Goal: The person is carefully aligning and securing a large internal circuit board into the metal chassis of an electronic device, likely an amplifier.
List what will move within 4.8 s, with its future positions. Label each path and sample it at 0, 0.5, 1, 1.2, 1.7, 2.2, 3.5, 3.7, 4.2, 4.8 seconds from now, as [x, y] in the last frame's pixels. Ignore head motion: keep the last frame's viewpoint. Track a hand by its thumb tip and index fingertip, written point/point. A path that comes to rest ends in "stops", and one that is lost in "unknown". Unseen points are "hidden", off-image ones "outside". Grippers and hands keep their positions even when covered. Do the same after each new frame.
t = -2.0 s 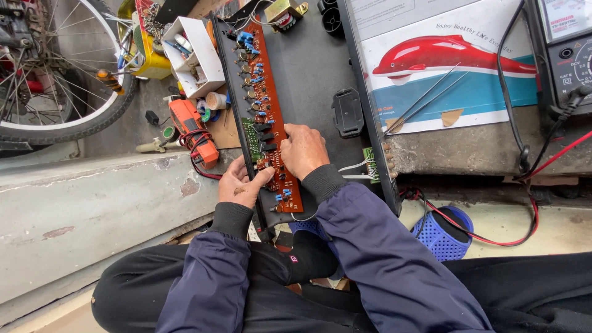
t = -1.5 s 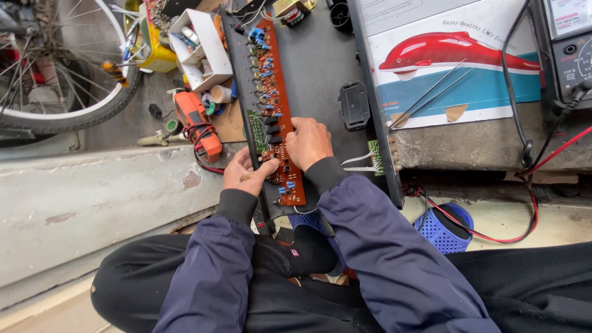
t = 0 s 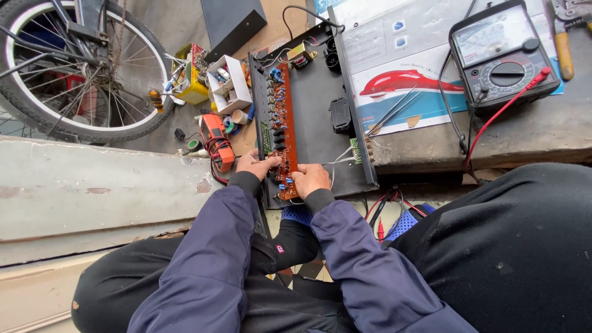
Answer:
left hand: [282, 161]/[267, 153] [283, 160]/[267, 152] [283, 159]/[263, 152] [282, 158]/[265, 156] [278, 159]/[264, 157] [277, 158]/[262, 157] [278, 160]/[263, 161] [280, 160]/[266, 161] [286, 165]/[271, 165] [281, 167]/[266, 167]

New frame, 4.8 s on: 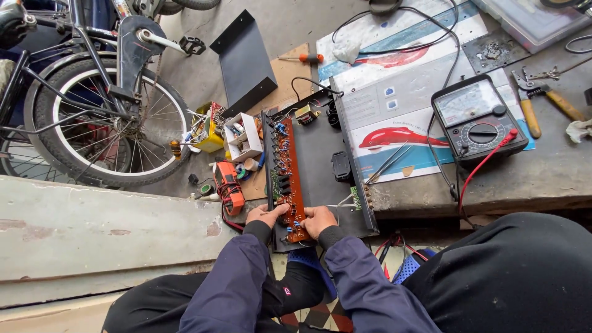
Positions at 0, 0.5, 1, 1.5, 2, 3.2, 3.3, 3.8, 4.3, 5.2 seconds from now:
long orange-brown circuit board: [288, 180] [288, 180] [288, 181] [287, 181] [288, 177] [286, 175] [285, 173] [285, 166] [283, 163] [281, 162]
black metal amplifier chassis: [316, 169] [316, 169] [316, 169] [316, 164] [316, 145] [316, 120] [319, 117] [336, 103] [345, 104] [346, 107]
long black front panel with red display strip: [268, 181] [268, 181] [268, 181] [269, 176] [272, 158] [278, 135] [281, 133] [296, 122] stops
left hand: [285, 208]/[271, 208] [285, 208]/[272, 209] [285, 209]/[271, 209] [293, 204]/[272, 197] [276, 176]/[267, 182] [274, 185]/[272, 176] [272, 186]/[270, 178] [270, 183]/[269, 176] [269, 179]/[268, 174] [265, 178]/[266, 174]
right hand: [299, 227]/[302, 212] [301, 227]/[301, 213] [305, 224]/[301, 218] [303, 223]/[301, 222] [304, 221]/[301, 218] [304, 216]/[302, 190] [304, 215]/[302, 189] [305, 212]/[305, 183] [301, 206]/[304, 179] [301, 203]/[299, 178]

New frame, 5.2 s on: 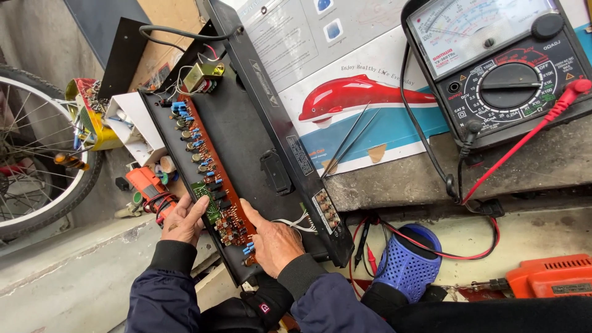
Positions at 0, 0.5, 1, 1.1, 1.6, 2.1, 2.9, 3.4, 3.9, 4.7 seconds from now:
long orange-brown circuit board: [213, 176] [214, 178] [214, 178] [213, 178] [215, 183] [221, 183] [238, 178] [232, 177] stops
black metal amplifier chassis: [247, 162] [248, 164] [248, 166] [248, 166] [249, 169] [257, 168] [274, 164] [267, 160] stops
long black front panel with red display strip: [183, 182] [186, 183] [185, 184] [184, 184] [187, 189] [194, 190] [212, 185] [205, 185] stops
left hand: [203, 202]/[205, 188] [203, 201]/[207, 188] [202, 204]/[205, 189] [202, 203]/[205, 189] [205, 203]/[210, 188] [210, 204]/[214, 190] [232, 193]/[226, 179] [224, 196]/[218, 181] [222, 199]/[216, 181] [223, 193]/[207, 176]
right hand: [260, 239]/[245, 199] [258, 239]/[246, 201] [260, 239]/[248, 200] [260, 240]/[247, 201] [260, 241]/[245, 204] [263, 240]/[251, 204] [248, 180]/[254, 169] [239, 180]/[246, 164] stops

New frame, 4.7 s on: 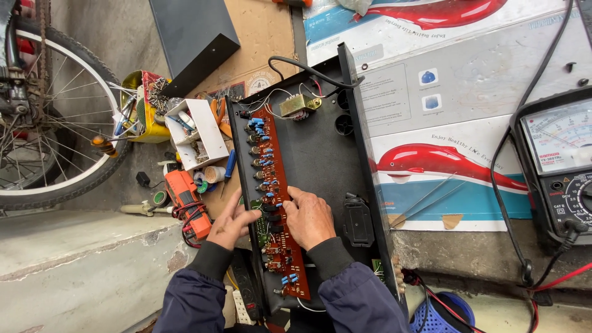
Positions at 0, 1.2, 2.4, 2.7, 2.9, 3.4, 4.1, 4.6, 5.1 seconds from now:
long orange-brown circuit board: [276, 202] [279, 204] [282, 203] [283, 206] [284, 209] [286, 208] [285, 216] [291, 205] [288, 208]
black metal amplifier chassis: [315, 193] [320, 198] [324, 197] [327, 199] [328, 203] [325, 205] [316, 215] [307, 212] [317, 202]
long black front panel with red display strip: [244, 203] [250, 207] [257, 205] [259, 206] [258, 209] [252, 216] [254, 220] [252, 218] [244, 224]
left hand: [265, 214]/[245, 190] [249, 178]/[248, 172] [261, 173]/[253, 166] [263, 185]/[259, 177] [260, 212]/[261, 202] [264, 271]/[264, 243] [261, 268]/[264, 249] [263, 280]/[278, 259] [249, 283]/[269, 267]
right hand: [289, 205]/[291, 191] [292, 208]/[295, 193] [292, 206]/[296, 192] [292, 209]/[297, 195] [293, 212]/[298, 198] [298, 214]/[301, 200] [289, 223]/[296, 204] [295, 209]/[303, 198] [292, 210]/[299, 200]

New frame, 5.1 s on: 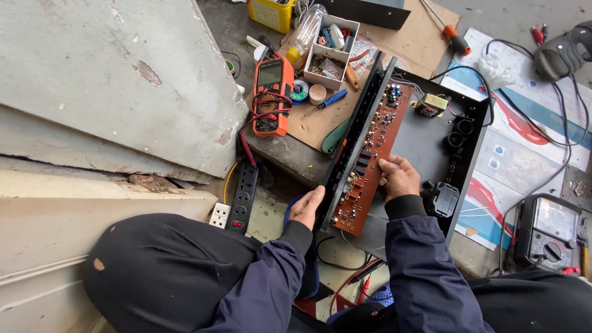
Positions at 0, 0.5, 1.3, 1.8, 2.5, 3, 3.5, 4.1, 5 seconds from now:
long orange-brown circuit board: [373, 157] [373, 155] [375, 154] [372, 150] [381, 148] [379, 150] [377, 151] [380, 152] [383, 152]
long black front panel with red display strip: [350, 143] [344, 141] [353, 140] [363, 139] [364, 135] [369, 137] [370, 140] [376, 140] [373, 134]
left hand: [324, 188]/[321, 189] [311, 186]/[306, 182] [336, 224]/[327, 203] [366, 230]/[325, 205] [365, 228]/[322, 208] [370, 227]/[326, 208] [374, 227]/[331, 208] [373, 230]/[332, 208] [374, 196]/[334, 177]
right hand: [381, 160]/[387, 158] [381, 158]/[387, 155] [383, 161]/[384, 159] [380, 159]/[381, 158] [383, 166]/[380, 161] [372, 183]/[371, 173] stops

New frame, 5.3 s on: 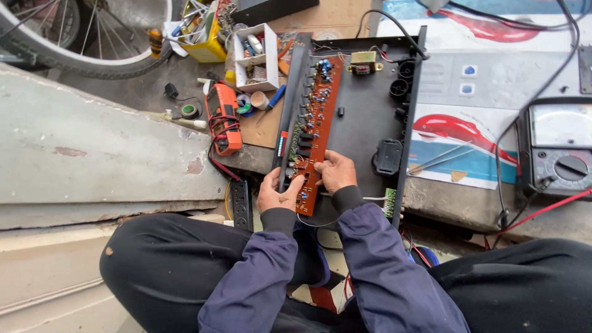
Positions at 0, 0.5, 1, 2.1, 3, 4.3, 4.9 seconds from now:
long orange-brown circuit board: [315, 134] [312, 134] [315, 133] [322, 133] [322, 133] [326, 124] [320, 125]
left hand: [304, 175]/[279, 169] [302, 182]/[274, 167] [282, 213]/[280, 200] [287, 217]/[282, 199] [289, 220]/[284, 202] [284, 197]/[275, 187] [287, 192]/[282, 189]

